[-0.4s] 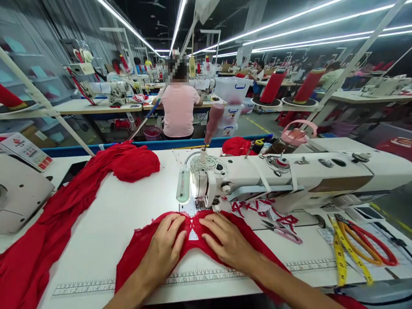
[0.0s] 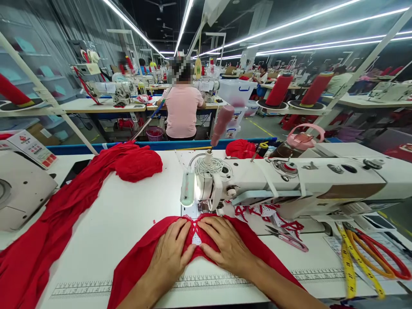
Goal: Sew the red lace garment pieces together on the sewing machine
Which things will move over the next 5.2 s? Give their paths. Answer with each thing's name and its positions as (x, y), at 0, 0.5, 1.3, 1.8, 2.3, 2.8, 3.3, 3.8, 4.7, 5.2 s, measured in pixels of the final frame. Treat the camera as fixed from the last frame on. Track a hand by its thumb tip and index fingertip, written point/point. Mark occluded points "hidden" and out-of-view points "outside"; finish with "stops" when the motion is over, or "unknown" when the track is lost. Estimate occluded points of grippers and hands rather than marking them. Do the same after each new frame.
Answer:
red lace garment piece: (196, 233) (195, 233) (196, 233) (194, 232) (192, 233) (193, 236) (189, 236) (188, 236) (178, 247) (174, 256)
left hand: (190, 242)/(190, 223) (186, 249)/(186, 218) (186, 250)/(187, 218) (190, 248)/(192, 226) (185, 247)/(192, 243) (176, 256)/(194, 256) (174, 258)/(195, 259) (179, 266)/(196, 260) (175, 275)/(186, 262) (170, 277)/(179, 273)
right hand: (203, 241)/(197, 226) (208, 256)/(201, 221) (207, 256)/(200, 221) (202, 246)/(193, 232) (198, 244)/(191, 236) (198, 254)/(193, 238) (192, 236)/(197, 239) (191, 237)/(196, 241) (184, 239)/(188, 235) (182, 252)/(187, 250)

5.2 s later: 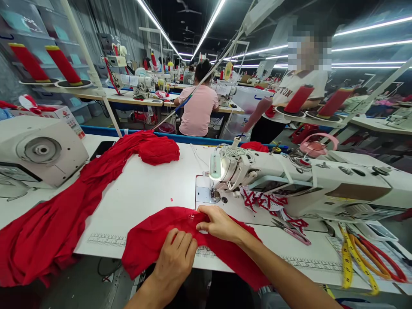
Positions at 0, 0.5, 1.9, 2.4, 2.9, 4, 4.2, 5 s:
red lace garment piece: (192, 225) (193, 241) (222, 227) (216, 222) (218, 217) (208, 215) (208, 215) (216, 219)
left hand: (190, 238)/(197, 238) (196, 262)/(205, 253) (171, 222)/(165, 231) (202, 229)/(209, 222) (207, 223)/(216, 223) (198, 228)/(212, 234) (197, 228)/(212, 235) (204, 232)/(211, 210)
right hand: (198, 225)/(204, 222) (202, 246)/(209, 241) (260, 223)/(255, 220) (234, 237)/(225, 224) (234, 224)/(222, 221) (219, 220)/(210, 220) (218, 220)/(209, 221) (229, 244)/(218, 210)

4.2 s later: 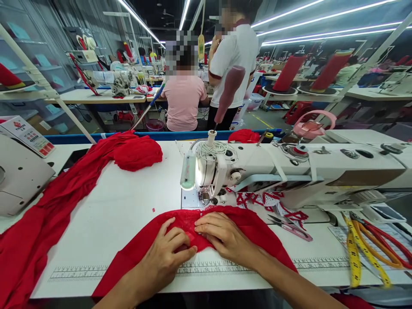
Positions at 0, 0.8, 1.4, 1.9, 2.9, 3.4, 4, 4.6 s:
red lace garment piece: (192, 227) (202, 230) (202, 230) (202, 230) (187, 232) (187, 233) (189, 235) (199, 236)
left hand: (180, 245)/(197, 251) (190, 245)/(196, 218) (192, 251)/(196, 216) (192, 250)/(197, 218) (199, 271)/(202, 249) (194, 276)/(198, 253) (192, 283)/(197, 262) (187, 251)/(195, 227)
right hand: (204, 231)/(193, 234) (218, 259)/(205, 218) (220, 259)/(205, 219) (219, 259)/(205, 218) (191, 219)/(196, 224) (193, 223)/(192, 221) (197, 234)/(198, 240) (206, 263)/(195, 226)

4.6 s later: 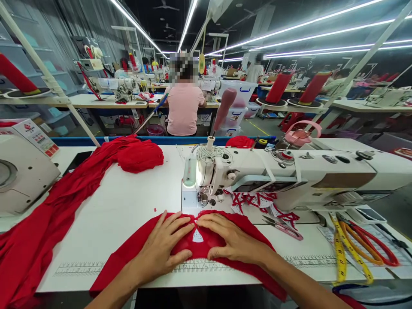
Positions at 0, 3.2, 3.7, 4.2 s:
red lace garment piece: (198, 235) (196, 224) stops
yellow and white tape measure: (341, 245) hidden hidden (225, 265)

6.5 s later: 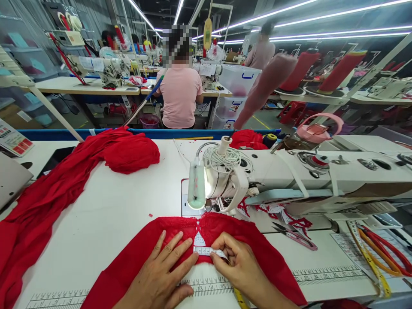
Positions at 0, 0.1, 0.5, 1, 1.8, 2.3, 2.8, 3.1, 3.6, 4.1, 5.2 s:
yellow and white tape measure: (214, 252) (214, 252) (213, 253) (212, 253) (212, 260) (213, 262) (212, 263) (212, 261) stops
left hand: (186, 279)/(198, 255) (187, 280)/(199, 255) (187, 276)/(198, 253) (189, 274)/(197, 252) (190, 277)/(199, 253) (187, 271)/(199, 253) (190, 270)/(199, 252) (192, 279)/(199, 252) stops

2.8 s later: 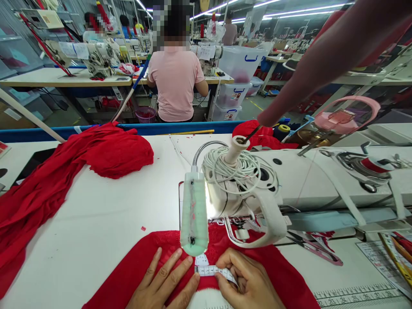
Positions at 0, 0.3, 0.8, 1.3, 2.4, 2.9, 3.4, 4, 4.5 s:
yellow and white tape measure: (216, 271) (216, 269) (215, 267) (216, 268) (216, 267) outside stops
left hand: (190, 301)/(201, 275) outside/(201, 276) (194, 308)/(201, 276) outside/(201, 276) outside/(200, 276) outside/(202, 284) (185, 274)/(190, 242) stops
right hand: (221, 271)/(221, 276) (221, 270)/(221, 277) (222, 271)/(221, 277) (225, 272)/(223, 276) (221, 270)/(221, 276) outside (218, 298)/(205, 250) (218, 301)/(205, 245) (218, 300)/(205, 245)

